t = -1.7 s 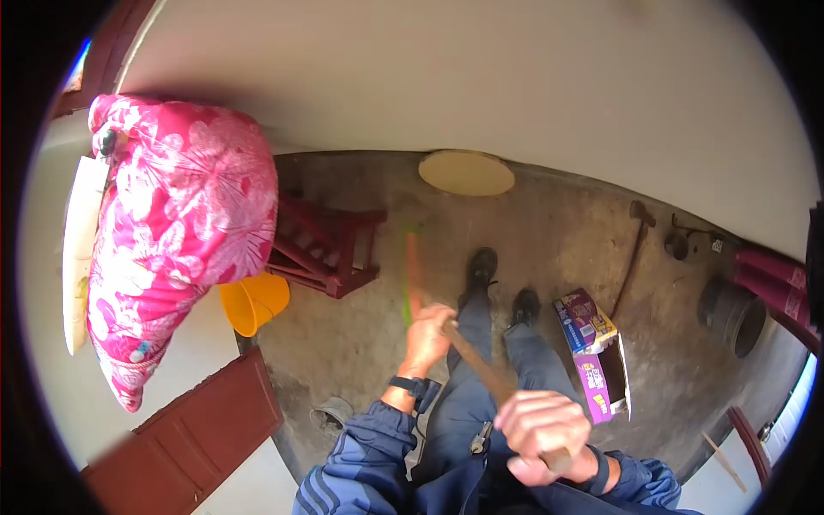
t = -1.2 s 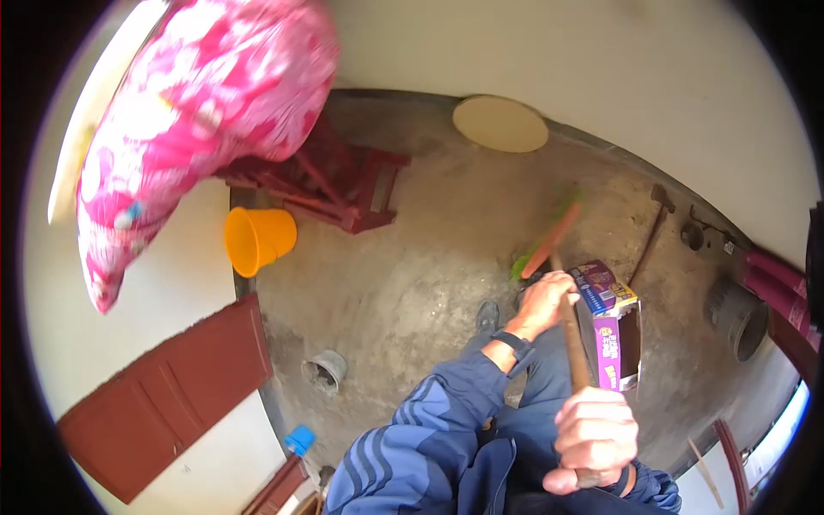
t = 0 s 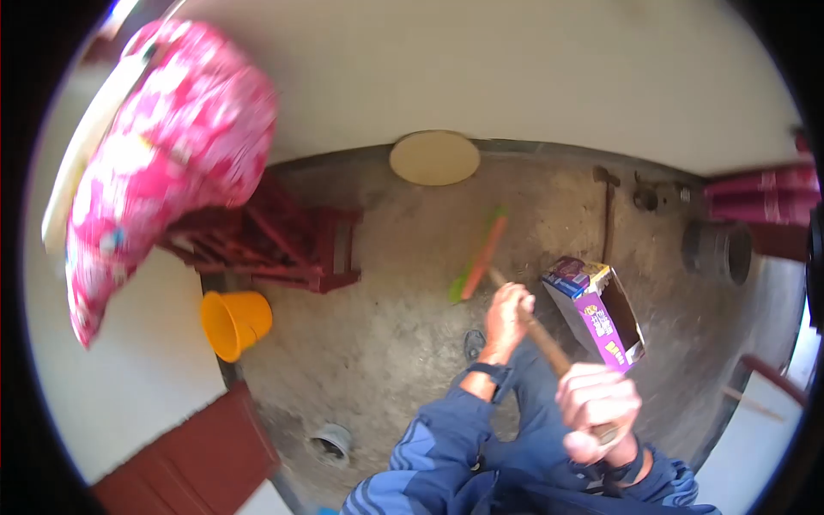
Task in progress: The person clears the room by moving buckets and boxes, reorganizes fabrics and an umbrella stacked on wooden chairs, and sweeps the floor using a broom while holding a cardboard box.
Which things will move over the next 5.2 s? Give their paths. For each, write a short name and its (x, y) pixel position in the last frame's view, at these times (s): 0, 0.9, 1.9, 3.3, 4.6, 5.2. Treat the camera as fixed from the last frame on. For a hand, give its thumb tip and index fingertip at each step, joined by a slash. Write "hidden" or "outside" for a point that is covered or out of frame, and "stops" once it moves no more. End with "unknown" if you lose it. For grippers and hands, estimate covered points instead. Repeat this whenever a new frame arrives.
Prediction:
green and orange broom with wooden handle: (498, 279) (573, 263) (559, 271) (476, 178) (665, 249) (652, 289)
round wooden board: (435, 157) (451, 155) (347, 179) (360, 179) stops
left hand: (529, 303)/(525, 294) (431, 151)/(428, 133) (315, 173)/(313, 168) (481, 218)/(468, 220) (636, 290)/(627, 285) (630, 311)/(622, 310)
right hand: (555, 434)/(586, 431) (700, 327)/(671, 332) (678, 306)/(651, 317) (600, 200)/(594, 230) (757, 376)/(730, 379) (733, 396)/(720, 402)

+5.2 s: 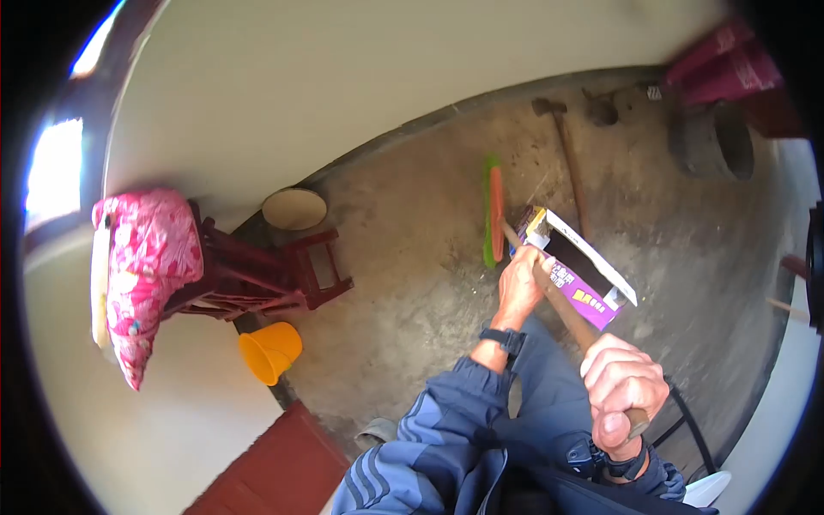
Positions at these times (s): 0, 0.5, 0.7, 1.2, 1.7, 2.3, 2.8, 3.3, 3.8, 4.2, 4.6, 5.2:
green and orange broom with wooden handle: (515, 241) (395, 368) (397, 361) (522, 305) (509, 311) (471, 265) (447, 317) (444, 468) outside outside outside outside
purple cardboard box: (577, 267) (577, 267) (577, 267) (583, 246) (641, 178) (643, 185) (643, 180) (640, 178) (640, 308) (545, 404) (403, 444) (326, 482)
small grey bucket: (376, 435) (376, 435) (376, 435) (376, 435) (376, 435) (376, 435) (376, 435) (376, 435) (376, 435) (376, 435) (376, 435) (378, 466)
left hand: (550, 261)/(538, 262) (404, 388)/(400, 388) (401, 381)/(398, 381) (545, 312)/(544, 315) (508, 312)/(513, 315) (503, 271)/(499, 275) (434, 320)/(440, 321) (480, 479)/(467, 477) outside outside outside outside
right hand: (605, 418)/(614, 409) (522, 400)/(534, 354) (583, 297)/(604, 260) (627, 227)/(623, 224) (671, 199)/(671, 201) (673, 203)/(679, 210) (673, 195)/(672, 195) (697, 196)/(696, 190) (748, 430)/(751, 402) outside outside outside

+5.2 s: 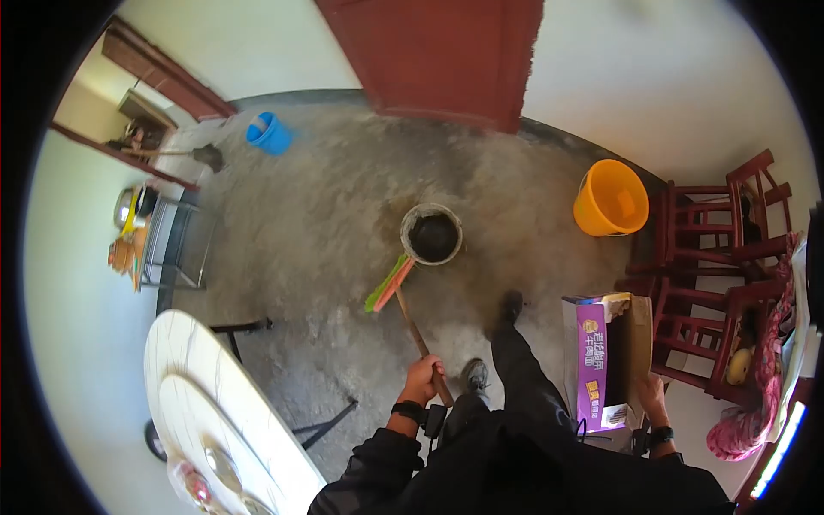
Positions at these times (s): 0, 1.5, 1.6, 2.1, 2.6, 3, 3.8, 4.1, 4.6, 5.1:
green and orange broom with wooden handle: (413, 330) (525, 126) (533, 129) (588, 136) (623, 177) (654, 273) (675, 425) (667, 461) (661, 470) (677, 474)
purple cardboard box: (608, 363) (619, 294) (622, 288) (634, 292) (592, 348) (562, 407) outside outside outside outside
small grey bucket: (431, 234) (586, 135) (596, 138) (687, 214) stops
left hand: (437, 356)/(436, 360) (483, 130)/(482, 127) (491, 130)/(490, 127) (563, 124)/(561, 122) (630, 167)/(628, 166) (656, 243)/(654, 241) (687, 400)/(687, 399) (681, 440)/(681, 439) (668, 462)/(668, 461) (682, 466)/(682, 465)
right hand: (636, 377)/(636, 374) (626, 318)/(622, 326) (629, 315)/(624, 324) (631, 320)/(624, 326) (577, 359)/(563, 365) (542, 411)/(530, 412) outside outside outside outside

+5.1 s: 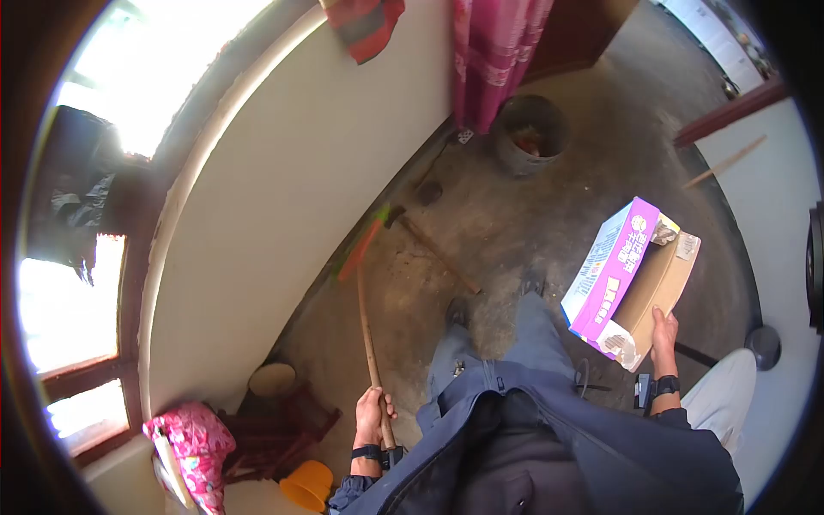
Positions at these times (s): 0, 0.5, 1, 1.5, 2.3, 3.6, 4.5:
green and orange broom with wooden handle: (366, 328) (390, 320) (414, 337) (393, 336) (432, 360) (407, 429) (455, 422)
purple cardboard box: (631, 282) (615, 274) (619, 275) (623, 276) (614, 263) (625, 259) (618, 260)
left hand: (381, 388)/(382, 393) (407, 357)/(407, 359) (423, 396)/(424, 396) (420, 386)/(413, 382) (449, 436)/(435, 425) (445, 450)/(435, 450) (512, 440)/(494, 438)
right hand: (655, 308)/(655, 302) (644, 289)/(642, 286) (642, 288)/(642, 285) (654, 284)/(653, 279) (646, 266)/(644, 261) (660, 246)/(652, 242) (651, 230)/(644, 228)

